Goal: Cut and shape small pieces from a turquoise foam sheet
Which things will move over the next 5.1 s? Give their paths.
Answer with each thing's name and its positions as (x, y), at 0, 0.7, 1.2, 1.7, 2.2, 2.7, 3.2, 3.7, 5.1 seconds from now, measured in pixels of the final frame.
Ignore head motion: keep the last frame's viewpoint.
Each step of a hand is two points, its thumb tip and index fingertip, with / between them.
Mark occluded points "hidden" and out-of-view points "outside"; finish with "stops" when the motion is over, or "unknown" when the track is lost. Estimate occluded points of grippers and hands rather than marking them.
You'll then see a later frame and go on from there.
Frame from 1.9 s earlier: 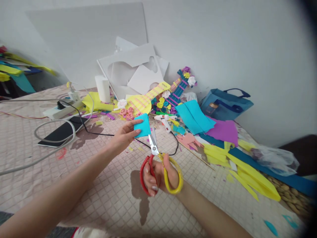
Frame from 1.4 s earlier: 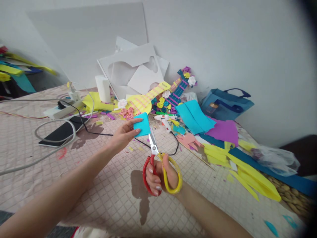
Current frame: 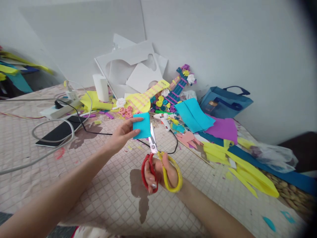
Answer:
scissors with red and yellow handles: (156, 155) (157, 155) (157, 155) (158, 154) (158, 153) (159, 152) (160, 152) (161, 150) (174, 142)
folded turquoise foam sheet: (142, 126) (143, 127) (142, 126) (145, 129) (144, 129) (147, 133) (147, 134) (148, 135) (151, 149)
left hand: (140, 132)/(142, 120) (141, 133)/(143, 120) (141, 133)/(143, 121) (143, 136)/(146, 123) (142, 135)/(146, 122) (144, 139)/(149, 127) (144, 140)/(149, 128) (144, 141)/(150, 129) (148, 145)/(155, 142)
right hand: (166, 151)/(149, 170) (167, 151)/(152, 169) (167, 151)/(150, 170) (168, 150)/(151, 168) (169, 151)/(152, 168) (170, 148)/(152, 165) (171, 148)/(153, 164) (172, 147)/(156, 164) (160, 149)/(165, 147)

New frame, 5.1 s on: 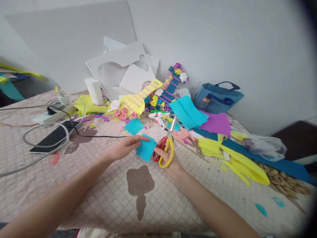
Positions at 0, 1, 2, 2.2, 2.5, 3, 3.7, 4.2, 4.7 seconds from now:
scissors with red and yellow handles: (167, 140) (167, 140) (164, 140) (162, 141) (163, 141) (166, 141) (149, 156) stops
folded turquoise foam sheet: (146, 148) (146, 150) (144, 150) (145, 155) (145, 151) (140, 133) (133, 127) stops
left hand: (143, 144)/(149, 141) (133, 123)/(133, 118) (145, 149)/(145, 144) (146, 151)/(145, 149) (142, 131)/(145, 142) (142, 134)/(143, 134) (131, 125)/(133, 124) (131, 124)/(132, 124) (129, 124)/(130, 125)
right hand: (154, 147)/(160, 145) (154, 149)/(160, 146) (152, 148)/(157, 148) (152, 148)/(156, 149) (152, 150)/(157, 148) (162, 142)/(157, 148) (160, 149)/(141, 173) (160, 149)/(141, 176) (159, 149)/(141, 176)

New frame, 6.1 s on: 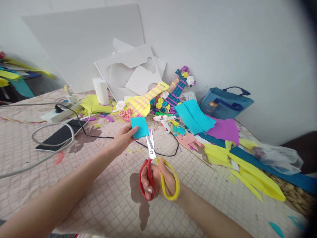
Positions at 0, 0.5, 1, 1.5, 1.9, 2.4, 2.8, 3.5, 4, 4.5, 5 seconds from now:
left hand: (140, 127)/(142, 125) (143, 131)/(137, 116) (143, 134)/(144, 123) (140, 129)/(142, 120) (143, 134)/(144, 118) (143, 137)/(144, 119) (142, 137)/(143, 119) (141, 137)/(143, 120) (140, 136)/(143, 119) (142, 140)/(146, 121) (142, 140)/(145, 121)

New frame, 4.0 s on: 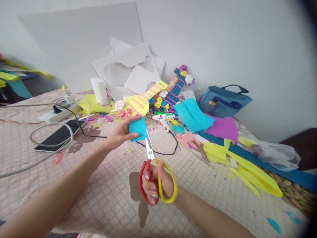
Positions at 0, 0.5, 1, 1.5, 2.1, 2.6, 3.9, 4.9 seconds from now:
folded turquoise foam sheet: (138, 129) (139, 132) (140, 132) (139, 132) (141, 134) (141, 135) (143, 137) (144, 140)
left hand: (139, 135)/(141, 118) (140, 139)/(144, 121) (140, 139)/(144, 120) (140, 139)/(144, 121) (142, 142)/(147, 123) (142, 143)/(147, 124) (142, 135)/(147, 127) (142, 138)/(148, 129)
right hand: (162, 159)/(148, 178) (163, 157)/(146, 177) (164, 158)/(148, 177) (165, 157)/(146, 178) (166, 156)/(150, 175) (166, 155)/(148, 174) (166, 155)/(149, 172) (168, 154)/(150, 171)

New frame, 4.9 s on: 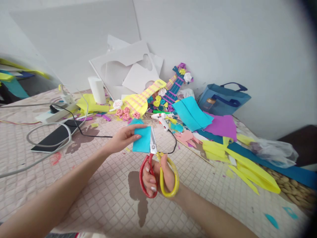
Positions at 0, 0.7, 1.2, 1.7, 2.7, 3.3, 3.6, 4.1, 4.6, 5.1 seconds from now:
scissors with red and yellow handles: (156, 157) (157, 155) (170, 145) (170, 144) (171, 142) (165, 144) (166, 144) (172, 144) (169, 145) (153, 158)
folded turquoise foam sheet: (142, 139) (142, 140) (147, 151) (148, 154) (147, 159) (145, 156) (146, 155) (151, 151) (148, 140) (136, 129)
small turquoise foam square: hidden hidden hidden (140, 136) (136, 128) (136, 128) (136, 128) (136, 128) (136, 128) hidden
left hand: (141, 137)/(147, 128) (141, 137)/(147, 128) (145, 143)/(153, 136) (141, 132)/(145, 125) (150, 158)/(155, 141) (149, 153)/(151, 142) (149, 150)/(150, 142) (151, 143)/(148, 132) (148, 139)/(149, 135) (133, 121)/(136, 121)
right hand: (167, 152)/(149, 170) (169, 152)/(152, 169) (156, 152)/(161, 151) (155, 152)/(162, 151) (164, 143)/(161, 150) (153, 154)/(158, 153) (153, 156)/(159, 153) (158, 150)/(163, 150) (164, 145)/(160, 151) (164, 152)/(146, 173)

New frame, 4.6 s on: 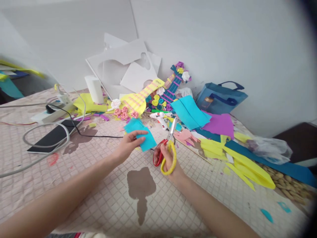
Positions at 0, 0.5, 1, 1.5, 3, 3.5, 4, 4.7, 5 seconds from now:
scissors with red and yellow handles: (168, 144) (152, 157) stops
folded turquoise foam sheet: (146, 139) (135, 128) stops
left hand: (147, 138)/(147, 134) (131, 121)/(135, 120) (132, 122)/(136, 120) (133, 122)/(136, 121) (136, 128)/(137, 122) (134, 129)/(136, 126) (134, 131)/(137, 125) stops
right hand: (162, 144)/(159, 150) (163, 151)/(145, 172) (161, 151)/(143, 174) (160, 152)/(143, 176) (162, 150)/(143, 173) (162, 150)/(143, 174) (162, 150)/(144, 173) (162, 151)/(146, 173) (161, 152)/(147, 173)

